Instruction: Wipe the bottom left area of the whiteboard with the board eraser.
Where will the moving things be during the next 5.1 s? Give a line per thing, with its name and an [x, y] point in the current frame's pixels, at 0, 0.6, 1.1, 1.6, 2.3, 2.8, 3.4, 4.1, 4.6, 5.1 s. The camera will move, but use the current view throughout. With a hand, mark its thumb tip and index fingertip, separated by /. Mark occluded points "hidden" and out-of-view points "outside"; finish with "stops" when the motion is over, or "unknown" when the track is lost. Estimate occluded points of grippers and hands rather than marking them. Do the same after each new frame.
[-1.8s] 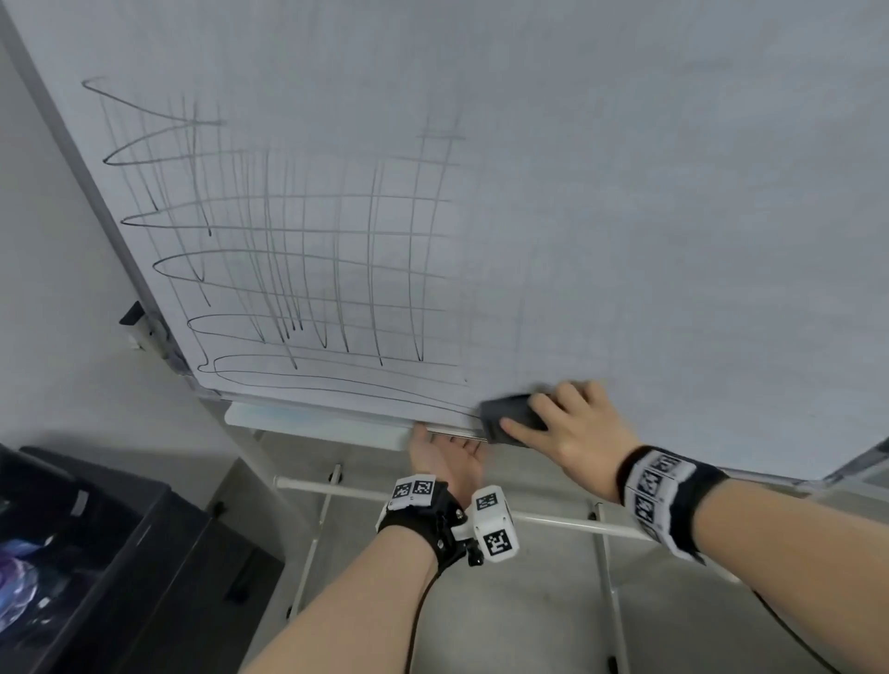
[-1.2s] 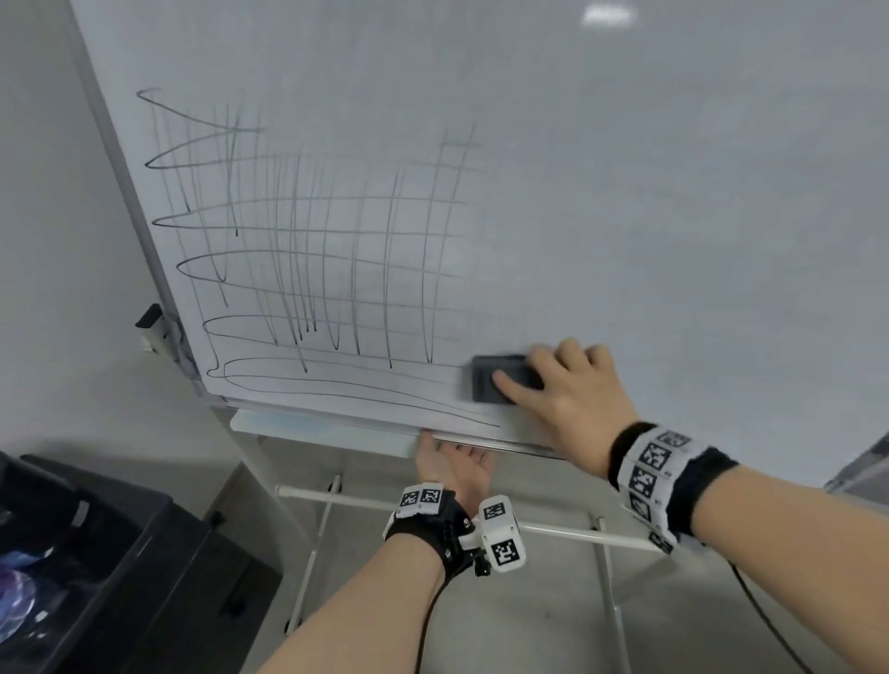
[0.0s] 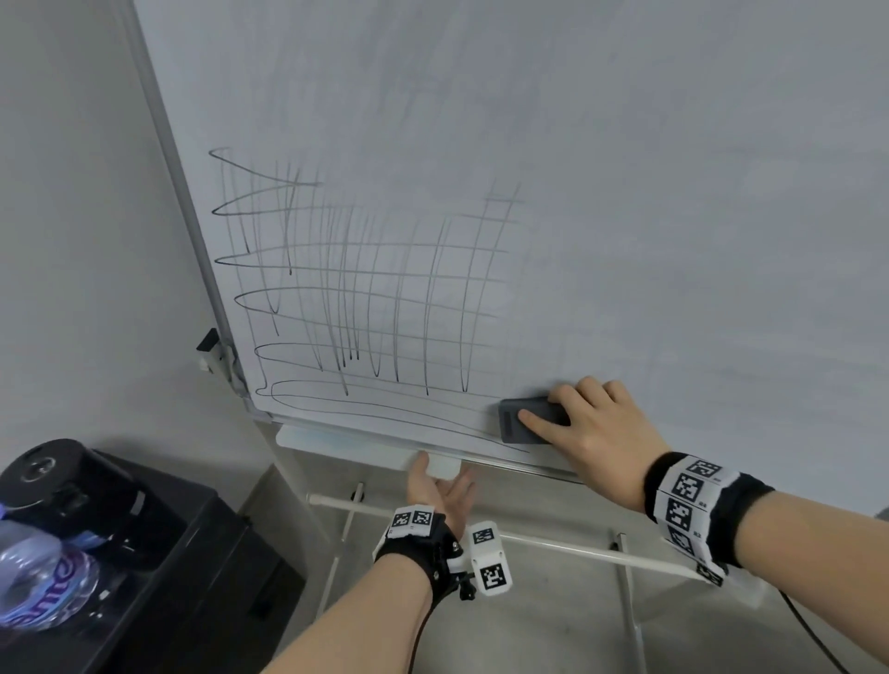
dark gray board eraser: [535, 421] [473, 314] [525, 462] [471, 425] [422, 391] [387, 234] [367, 112] [311, 209] [298, 379] [236, 52]
left hand: [433, 452]/[444, 469] [397, 453]/[415, 448] [406, 445]/[415, 439] [399, 442]/[407, 442] [401, 448]/[412, 439] [362, 442]/[376, 445] [368, 443]/[375, 439] [359, 444]/[370, 436] unknown
right hand: [576, 439]/[529, 408] [502, 336]/[465, 304] [568, 472]/[526, 457] [508, 433]/[470, 419] [456, 401]/[414, 380] [411, 262]/[384, 214] [386, 149]/[371, 84] [329, 232]/[308, 181] [331, 395]/[295, 370] [266, 92]/[237, 17]

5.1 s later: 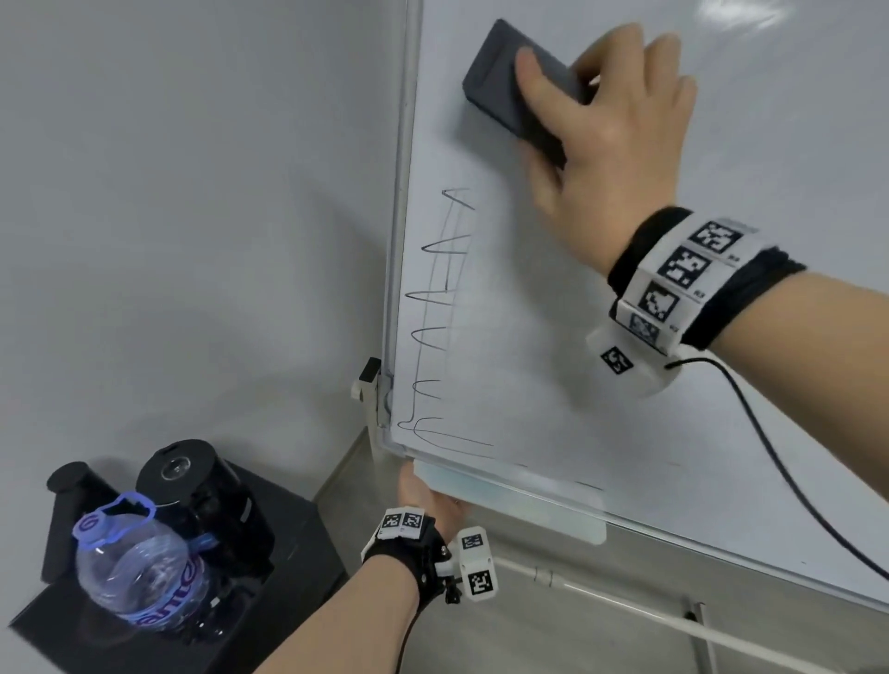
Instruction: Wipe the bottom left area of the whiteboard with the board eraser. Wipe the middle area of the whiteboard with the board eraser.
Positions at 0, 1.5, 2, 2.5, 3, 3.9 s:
dark gray board eraser: [528, 94] [427, 383] [436, 309] [426, 446] [520, 459] [415, 427]
left hand: [462, 455]/[459, 456] [380, 252]/[403, 265] [399, 286]/[419, 309] [393, 306]/[399, 334] [396, 299]/[410, 320] [394, 304]/[402, 334]
right hand: [549, 135]/[539, 61] [462, 409]/[423, 382] [466, 331]/[431, 291] [457, 468]/[426, 443] [550, 467]/[517, 450] [432, 461]/[407, 432]

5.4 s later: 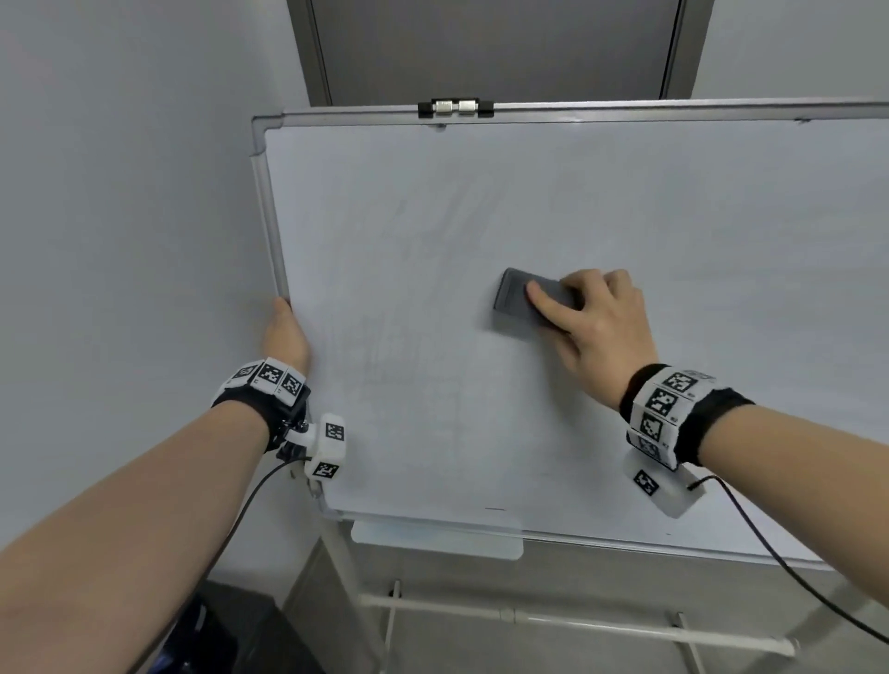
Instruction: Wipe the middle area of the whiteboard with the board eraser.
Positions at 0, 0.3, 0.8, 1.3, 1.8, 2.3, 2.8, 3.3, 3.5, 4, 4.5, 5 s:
dark gray board eraser: [535, 300] [509, 337] [540, 284] [486, 310] [422, 396] [392, 456] [422, 471] [449, 447] [475, 511] [496, 509] [543, 518] [581, 523]
left hand: [286, 304]/[302, 307] [276, 303]/[290, 312] [279, 305]/[299, 313] [283, 307]/[299, 317] [281, 305]/[301, 312] [286, 302]/[306, 305] [285, 303]/[302, 311] [284, 303]/[292, 313] [276, 301]/[286, 316] [278, 306]/[279, 317] [283, 323]/[276, 318] [409, 533]/[408, 558]
right hand: [550, 318]/[531, 285] [542, 343]/[502, 321] [559, 303]/[540, 267] [514, 320]/[483, 288] [456, 406]/[416, 380] [417, 461]/[386, 447] [462, 487]/[422, 467] [487, 455]/[447, 446] [509, 518]/[481, 518] [532, 524]/[502, 517] [583, 539]/[546, 524] [626, 546]/[597, 510]

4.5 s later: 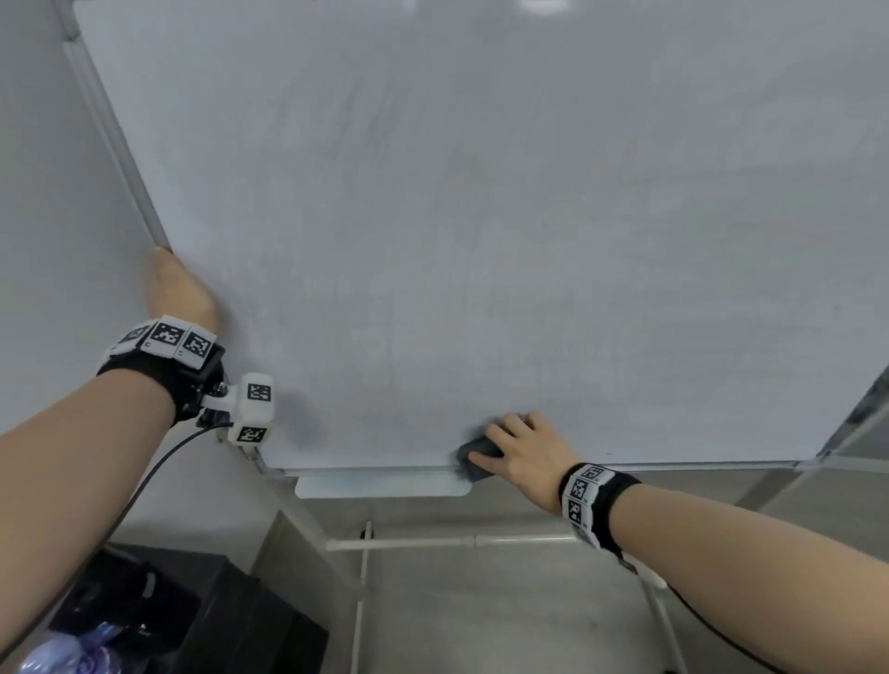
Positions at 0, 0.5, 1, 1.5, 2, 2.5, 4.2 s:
dark gray board eraser: [482, 456] [520, 457] [514, 330] [577, 475] [594, 424] [620, 289] [735, 303]
left hand: [165, 270]/[162, 266] [347, 484]/[348, 508] [457, 490]/[460, 481] [458, 478]/[462, 470] [455, 476]/[460, 470] [456, 473]/[461, 465] [452, 473]/[454, 465]
right hand: [521, 472]/[485, 462] [563, 475]/[536, 443] [542, 356]/[525, 326] [630, 507]/[590, 482] [628, 451]/[609, 424] [637, 312]/[642, 284] [716, 322]/[747, 307]

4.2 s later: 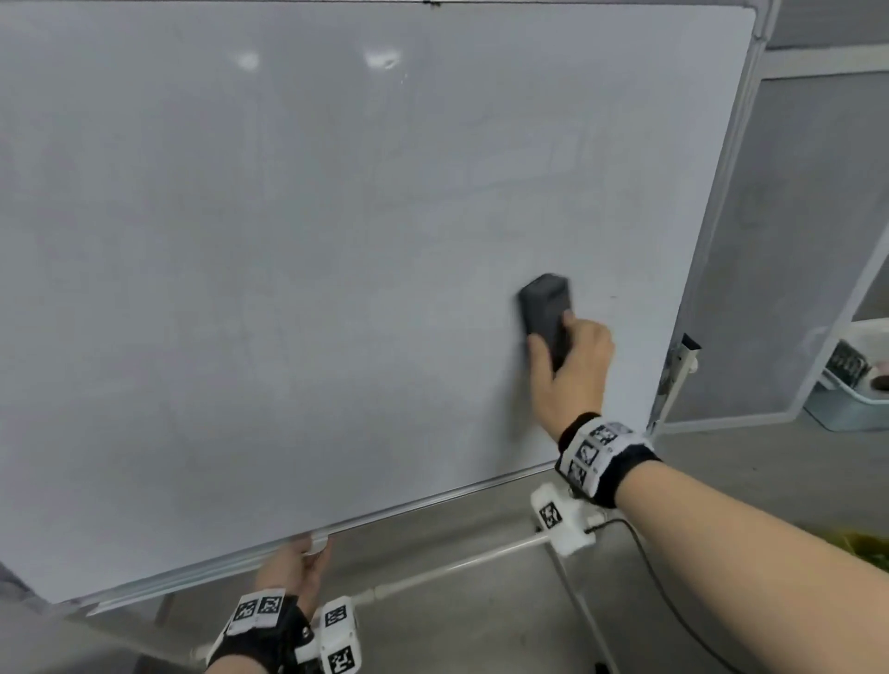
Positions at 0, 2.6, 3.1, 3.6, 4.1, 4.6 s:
dark gray board eraser: [549, 320] [562, 421] [511, 428] [501, 443] [463, 462] [419, 485]
left hand: [314, 543]/[313, 534] [439, 525]/[436, 509] [429, 518]/[424, 497] [431, 515]/[426, 504] [437, 522]/[431, 505] [321, 566]/[331, 573]
right hand: [535, 341]/[559, 323] [565, 444]/[572, 404] [546, 426]/[515, 397] [541, 442]/[501, 421] [507, 461]/[459, 443] [459, 506]/[426, 459]

